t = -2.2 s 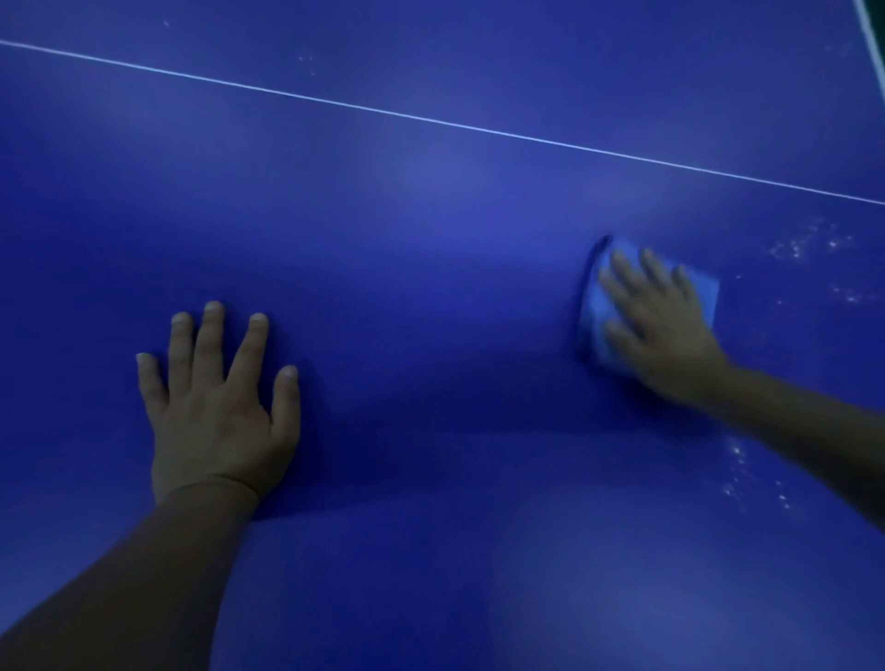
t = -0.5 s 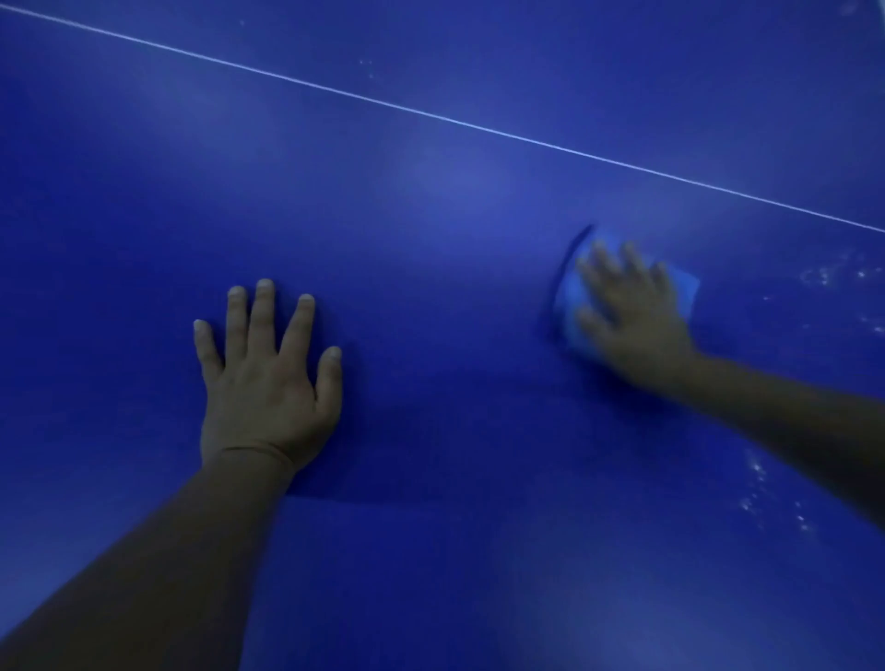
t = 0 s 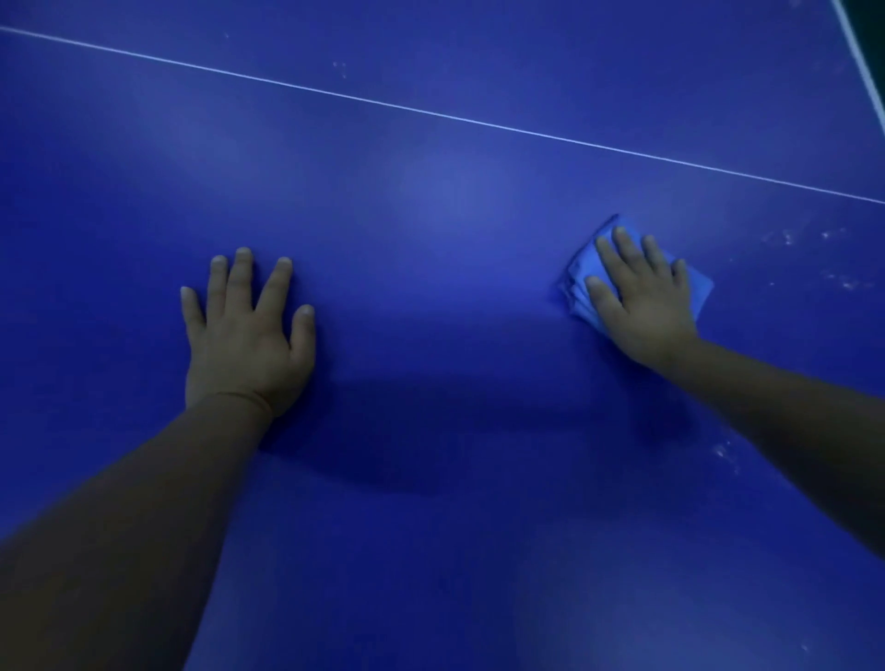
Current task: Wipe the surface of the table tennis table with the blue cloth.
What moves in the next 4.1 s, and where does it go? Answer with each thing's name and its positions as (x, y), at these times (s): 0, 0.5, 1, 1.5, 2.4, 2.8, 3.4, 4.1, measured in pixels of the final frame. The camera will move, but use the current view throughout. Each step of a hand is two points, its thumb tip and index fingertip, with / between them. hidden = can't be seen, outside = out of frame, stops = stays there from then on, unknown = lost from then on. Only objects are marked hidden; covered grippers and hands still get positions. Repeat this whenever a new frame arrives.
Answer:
folded blue cloth: (636, 282) (668, 330) (615, 342) (467, 409) (583, 401) (624, 518) (684, 669) outside
left hand: (305, 309)/(276, 261) (321, 528)/(295, 461) (315, 577)/(291, 505) (313, 577)/(293, 508) (315, 576)/(297, 507) (316, 581)/(295, 507) outside outside
right hand: (591, 279)/(601, 240) (627, 328)/(633, 282) (562, 343)/(565, 293) (446, 456)/(406, 411) (529, 407)/(534, 350) (572, 527)/(564, 452) (620, 646)/(646, 569) outside

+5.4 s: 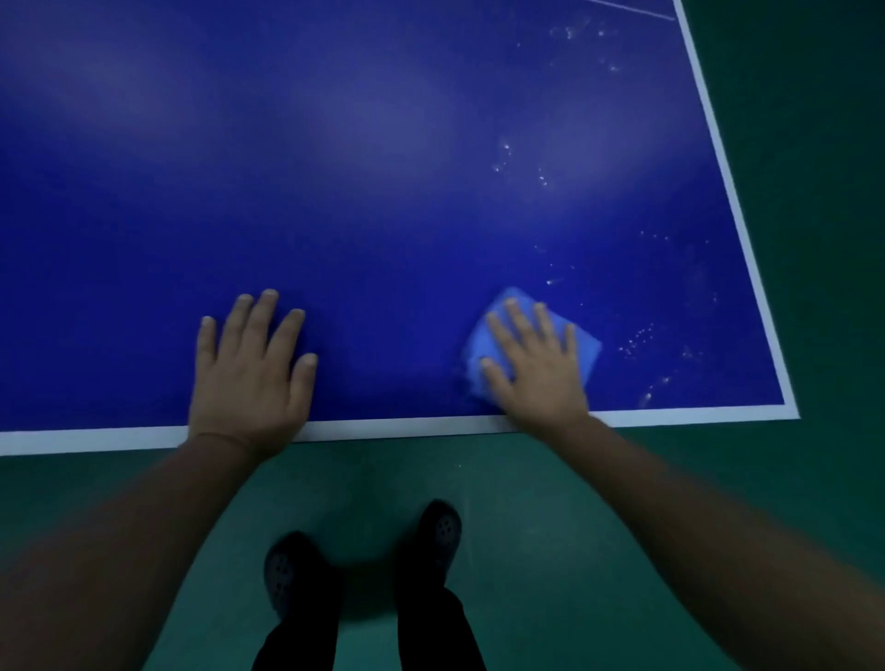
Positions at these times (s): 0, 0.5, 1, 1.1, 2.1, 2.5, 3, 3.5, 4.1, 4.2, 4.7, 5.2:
folded blue cloth: (531, 353) (531, 294) (532, 300) (590, 247) (508, 173) (446, 209) (491, 207) (493, 219) (570, 305) (578, 242) (585, 331) (606, 352)
left hand: (304, 351)/(287, 313) (382, 353)/(362, 315) (378, 355)/(359, 316) (378, 355)/(359, 316) (375, 359)/(354, 312) (375, 364)/(355, 313) (376, 365)/(356, 314) (375, 363)/(353, 314) (376, 358)/(353, 311) (377, 358)/(354, 311) (378, 355)/(355, 309) (383, 353)/(357, 307)
right hand: (485, 358)/(492, 314) (493, 310)/(484, 267) (495, 321)/(482, 277) (551, 240)/(560, 208) (472, 168)/(482, 135) (410, 224)/(405, 185) (450, 214)/(453, 178) (458, 231)/(461, 193) (548, 335)/(526, 296) (546, 259)/(533, 225) (551, 349)/(538, 307) (570, 361)/(566, 320)

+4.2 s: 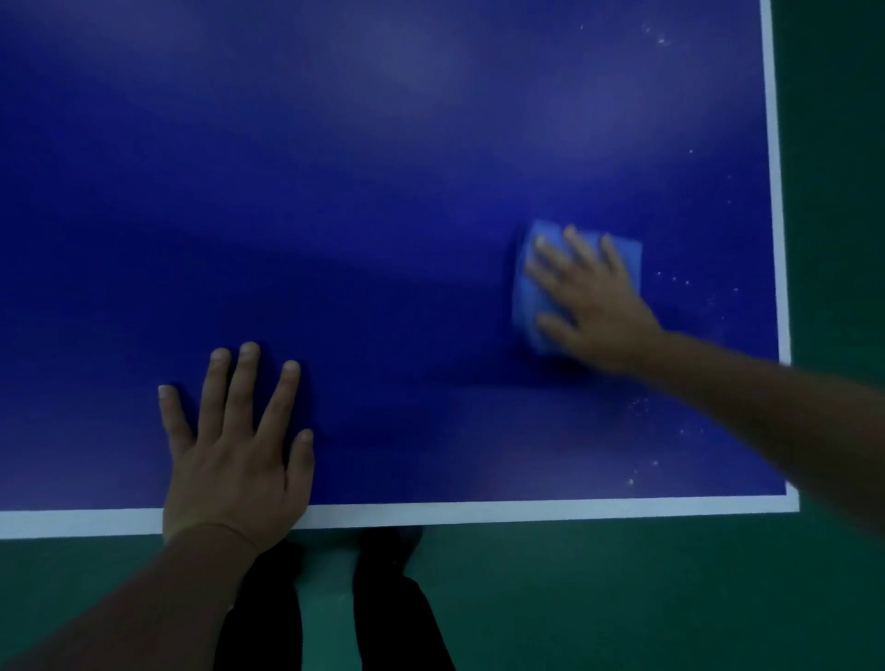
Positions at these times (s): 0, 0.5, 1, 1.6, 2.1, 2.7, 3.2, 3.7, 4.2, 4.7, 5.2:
folded blue cloth: (577, 289) (567, 405) (588, 434) (612, 408) (642, 435) (650, 441) (745, 447) (768, 440) (774, 451) (637, 342) (648, 399)
left hand: (301, 425)/(279, 360) (303, 423)/(281, 357) (306, 426)/(283, 357) (303, 429)/(282, 360) (304, 427)/(281, 362) (311, 428)/(283, 361) (468, 455)/(445, 404) (510, 443)/(481, 382) stops
right hand: (532, 307)/(524, 255) (522, 423)/(516, 363) (543, 443)/(548, 382) (574, 375)/(612, 340) (607, 405)/(642, 371) (620, 405)/(663, 380) (706, 423)/(730, 390) (733, 421)/(751, 383) (746, 435)/(765, 404) (599, 350)/(608, 301) (607, 413)/(607, 358)

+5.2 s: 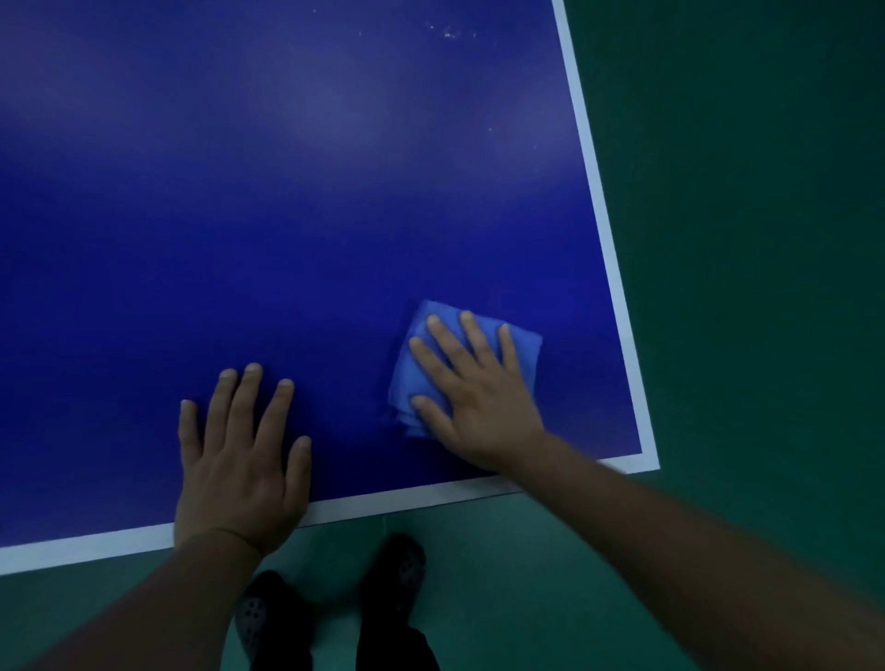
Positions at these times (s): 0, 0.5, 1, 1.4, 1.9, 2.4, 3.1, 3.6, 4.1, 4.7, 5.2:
folded blue cloth: (465, 374) (533, 373) (495, 237) (350, 298) (573, 180) (526, 166) (558, 178) (579, 249) (605, 414) (563, 428) (566, 423)
left hand: (300, 434)/(277, 386) (300, 434)/(278, 384) (299, 434)/(274, 378) (296, 437)/(258, 374) (299, 441)/(283, 382) (299, 443)/(280, 382) (301, 440)/(280, 382) (301, 437)/(280, 377) (303, 435)/(280, 375) (300, 448)/(288, 393) (302, 445)/(293, 398)
right hand: (420, 395)/(421, 340) (481, 361)/(511, 323) (446, 234)/(467, 197) (299, 323)/(303, 272) (536, 165)/(564, 141) (481, 160)/(499, 125) (520, 177)/(534, 143) (542, 242)/(558, 207) (563, 407)/(580, 363) (512, 433)/(528, 381) (518, 419)/(539, 372)

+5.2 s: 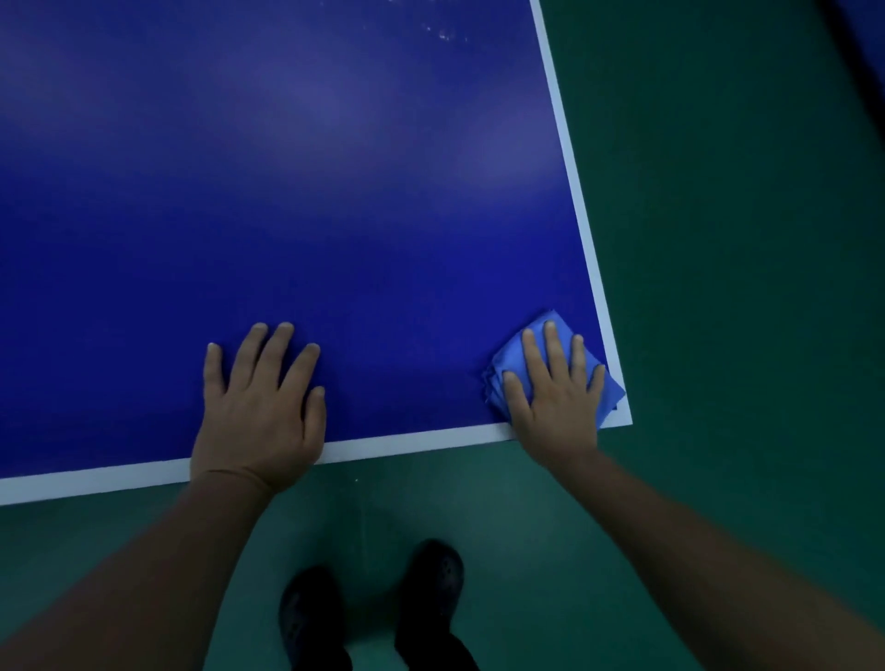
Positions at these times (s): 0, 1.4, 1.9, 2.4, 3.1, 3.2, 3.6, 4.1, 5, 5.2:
folded blue cloth: (553, 379) (349, 193) (210, 254) outside (79, 268) (41, 316) (210, 238) (452, 266) (506, 125) (549, 221)
left hand: (313, 388)/(301, 349) (292, 385)/(226, 411) (289, 384)/(226, 411) (336, 387)/(286, 421) (334, 384)/(280, 430) (335, 387)/(277, 435) (340, 377)/(284, 419) (369, 370)/(298, 425) (554, 313)/(510, 336) (557, 312)/(511, 336)
right hand: (511, 373)/(527, 336) (332, 233)/(291, 194) (212, 311)/(140, 294) outside (113, 323)/(35, 337) (73, 382)/outside (237, 282)/(180, 293) (482, 299)/(444, 315) (493, 149)/(461, 120) (562, 257)/(520, 246)

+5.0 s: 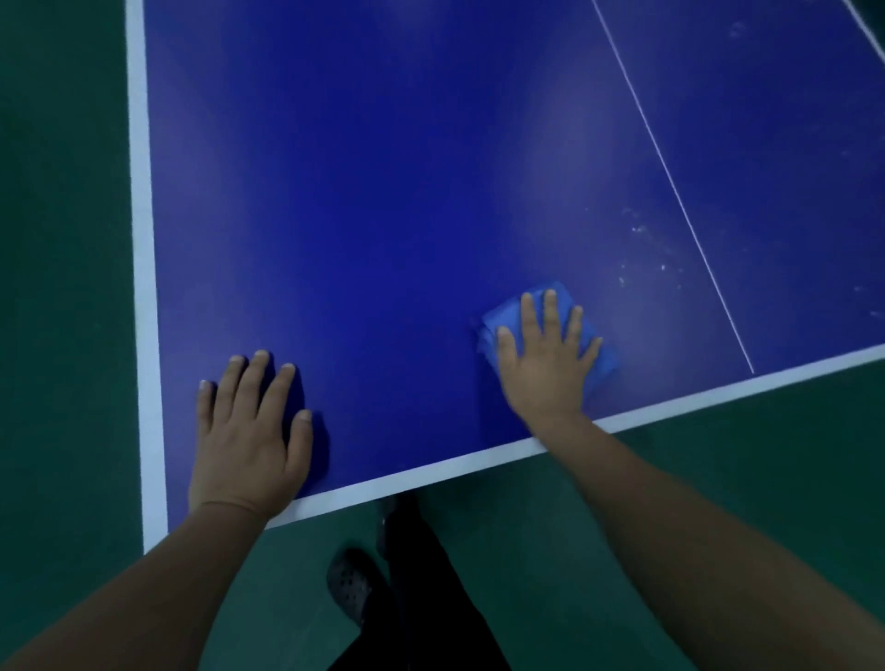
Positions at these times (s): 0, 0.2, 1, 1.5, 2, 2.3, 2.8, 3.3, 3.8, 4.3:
folded blue cloth: (545, 347) (437, 411) (663, 362) (711, 352) (738, 352) (524, 363) (689, 283) (698, 281) (703, 285) (539, 224)
left hand: (300, 411)/(280, 373) (301, 413)/(280, 373) (454, 408)/(423, 368) (477, 403)/(449, 364) (474, 402)/(447, 365) (475, 393)/(437, 356) (474, 396)/(442, 364) (469, 400)/(441, 362) (468, 402)/(438, 364) (473, 395)/(440, 362)
right hand: (504, 331)/(529, 299) (390, 430)/(395, 377) (625, 343)/(643, 313) (678, 332)/(698, 306) (708, 335)/(726, 312) (485, 376)/(481, 331) (668, 259)/(690, 244) (672, 257)/(693, 238) (678, 267)/(694, 249) (510, 229)/(507, 199)

